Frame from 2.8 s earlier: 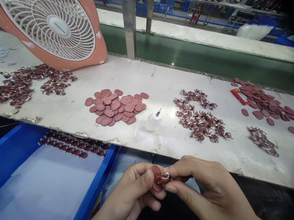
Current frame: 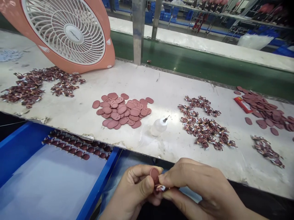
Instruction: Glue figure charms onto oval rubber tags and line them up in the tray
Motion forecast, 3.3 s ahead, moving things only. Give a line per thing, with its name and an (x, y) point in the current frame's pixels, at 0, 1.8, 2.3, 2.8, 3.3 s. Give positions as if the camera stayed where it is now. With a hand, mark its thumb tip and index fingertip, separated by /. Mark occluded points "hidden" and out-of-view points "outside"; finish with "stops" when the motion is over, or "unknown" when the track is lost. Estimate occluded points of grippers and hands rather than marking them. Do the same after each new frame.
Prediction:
oval maroon rubber tag: (155, 177) (124, 158) (88, 162) (89, 160) hidden
small figure charm: (160, 189) (115, 163) (84, 161) (88, 159) hidden
small white glue bottle: (159, 126) (159, 126) (159, 126) (159, 126) (167, 131)
left hand: (156, 177)/(161, 175) (114, 165)/(116, 169) (85, 162)/(84, 164) (84, 158)/(81, 157) (108, 147)/(113, 140)
right hand: (166, 188)/(162, 188) (132, 184)/(128, 181) unknown

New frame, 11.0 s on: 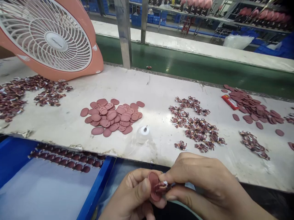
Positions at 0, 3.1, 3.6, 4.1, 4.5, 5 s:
oval maroon rubber tag: (154, 186) hidden hidden hidden (136, 199) (134, 196)
small figure charm: (163, 186) hidden hidden hidden (140, 204) (139, 201)
small figure charm: (149, 67) (193, 72) (198, 83) hidden hidden hidden
right hand: (166, 192)/(161, 188) (186, 68)/(189, 67) (199, 76)/(199, 79) (155, 200)/(143, 180) (146, 211)/(137, 201) (145, 202)/(137, 201)

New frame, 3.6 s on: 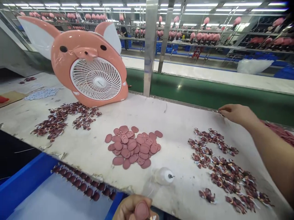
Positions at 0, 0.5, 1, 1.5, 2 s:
right hand: (221, 107)/(220, 110) outside outside outside outside

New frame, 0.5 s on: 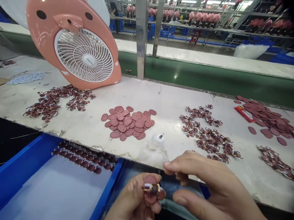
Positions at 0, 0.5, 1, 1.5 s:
oval maroon rubber tag: hidden (157, 198) (154, 196) (150, 195)
small figure charm: hidden (162, 202) (160, 200) (155, 204)
right hand: (177, 197)/(168, 178) (167, 209)/(160, 197) (164, 202)/(159, 199) (162, 219)/(152, 196)

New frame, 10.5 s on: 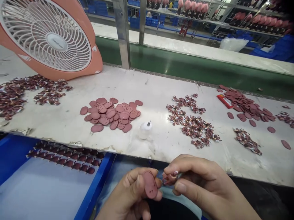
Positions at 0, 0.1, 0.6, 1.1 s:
oval maroon rubber tag: hidden (150, 186) (148, 183) (147, 180)
small figure charm: (170, 178) (163, 183) (154, 182) (150, 179)
right hand: (172, 183)/(166, 178) (168, 189)/(159, 183) (160, 185)/(146, 183) (156, 180)/(144, 182)

